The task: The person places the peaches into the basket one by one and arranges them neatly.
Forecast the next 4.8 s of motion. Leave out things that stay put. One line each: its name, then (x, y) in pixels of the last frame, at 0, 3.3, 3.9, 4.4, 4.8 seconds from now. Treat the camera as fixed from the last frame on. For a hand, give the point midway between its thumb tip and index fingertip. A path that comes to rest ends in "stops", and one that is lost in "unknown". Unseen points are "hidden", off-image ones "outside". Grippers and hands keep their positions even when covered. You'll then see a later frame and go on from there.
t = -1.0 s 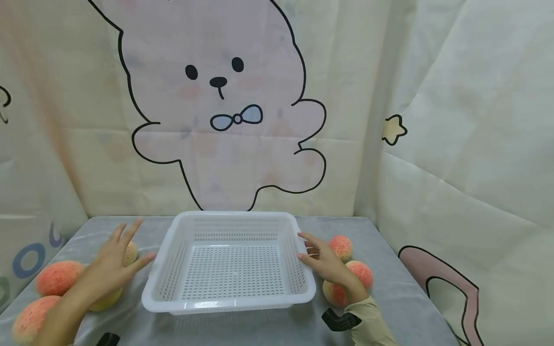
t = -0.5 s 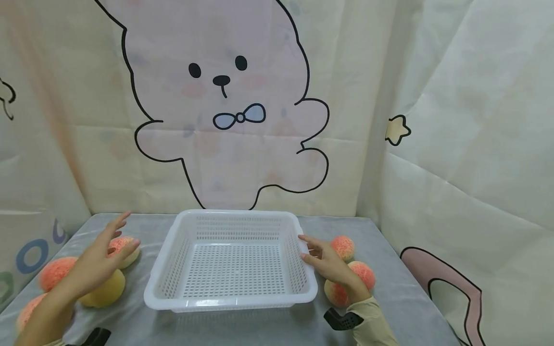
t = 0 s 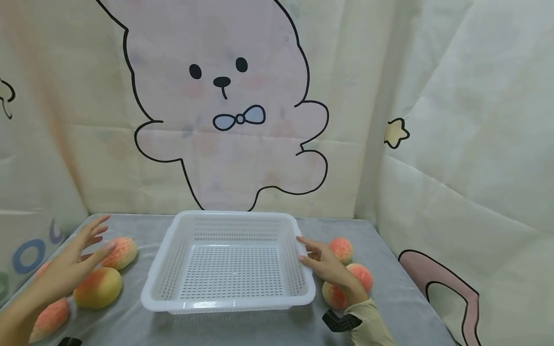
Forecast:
pink peach: (48, 318) (48, 292) (107, 256) (160, 238) (186, 228)
left hand: (112, 230) (58, 277) (107, 250) (159, 235) (188, 226)

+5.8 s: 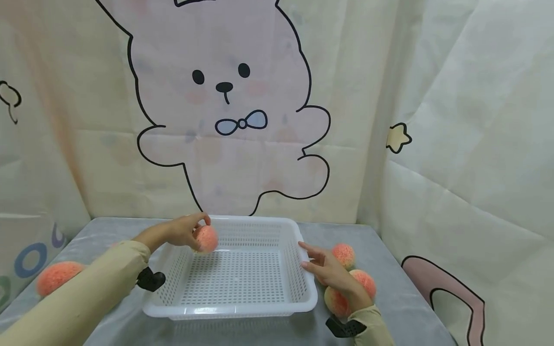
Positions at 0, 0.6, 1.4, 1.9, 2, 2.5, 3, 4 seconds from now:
pink peach: (204, 239) (203, 247) stops
left hand: (207, 242) (207, 250) (205, 251) (208, 232) (205, 229) (180, 227) (150, 235) (66, 252)

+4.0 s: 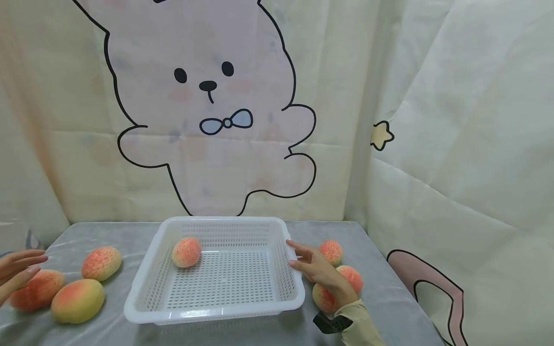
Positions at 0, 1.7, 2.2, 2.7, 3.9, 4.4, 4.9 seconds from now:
reddish pink peach: (38, 290) (35, 290) (31, 278) (26, 266) (110, 237) (151, 228) (175, 229)
left hand: (41, 259) (38, 280) unknown

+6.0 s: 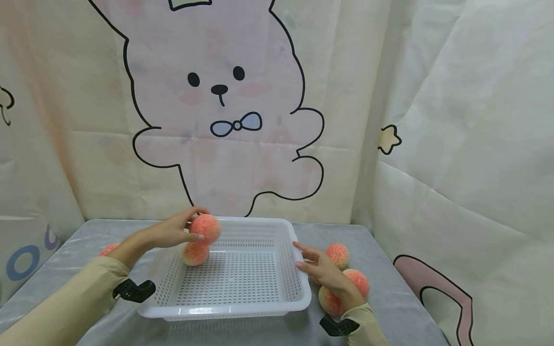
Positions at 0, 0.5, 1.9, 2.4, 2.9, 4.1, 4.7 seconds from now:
reddish pink peach: (205, 230) (214, 232) (224, 248) stops
left hand: (211, 229) (218, 231) (229, 249) (229, 249) (224, 249) (212, 230) (190, 220)

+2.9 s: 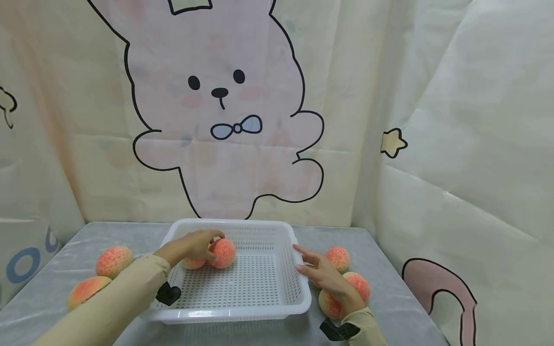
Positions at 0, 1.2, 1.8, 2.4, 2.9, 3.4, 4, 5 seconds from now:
yellow peach with red blush: (88, 291) (88, 291) (88, 291) (88, 291) (88, 291) (88, 291) (98, 302) hidden
left hand: (224, 251) (212, 233) (190, 223) (144, 225) (112, 239) (89, 274) (94, 283) unknown

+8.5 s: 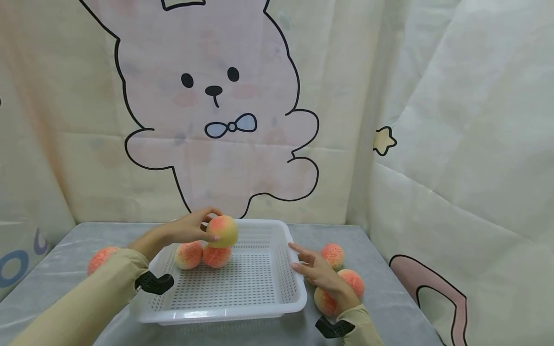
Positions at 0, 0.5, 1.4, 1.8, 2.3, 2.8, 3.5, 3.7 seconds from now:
yellow peach with red blush: (222, 232) (235, 234) (245, 243) (246, 247) (246, 253) stops
left hand: (225, 230) (238, 233) (248, 242) (249, 247) (250, 251) (244, 247) (231, 227) (224, 222)

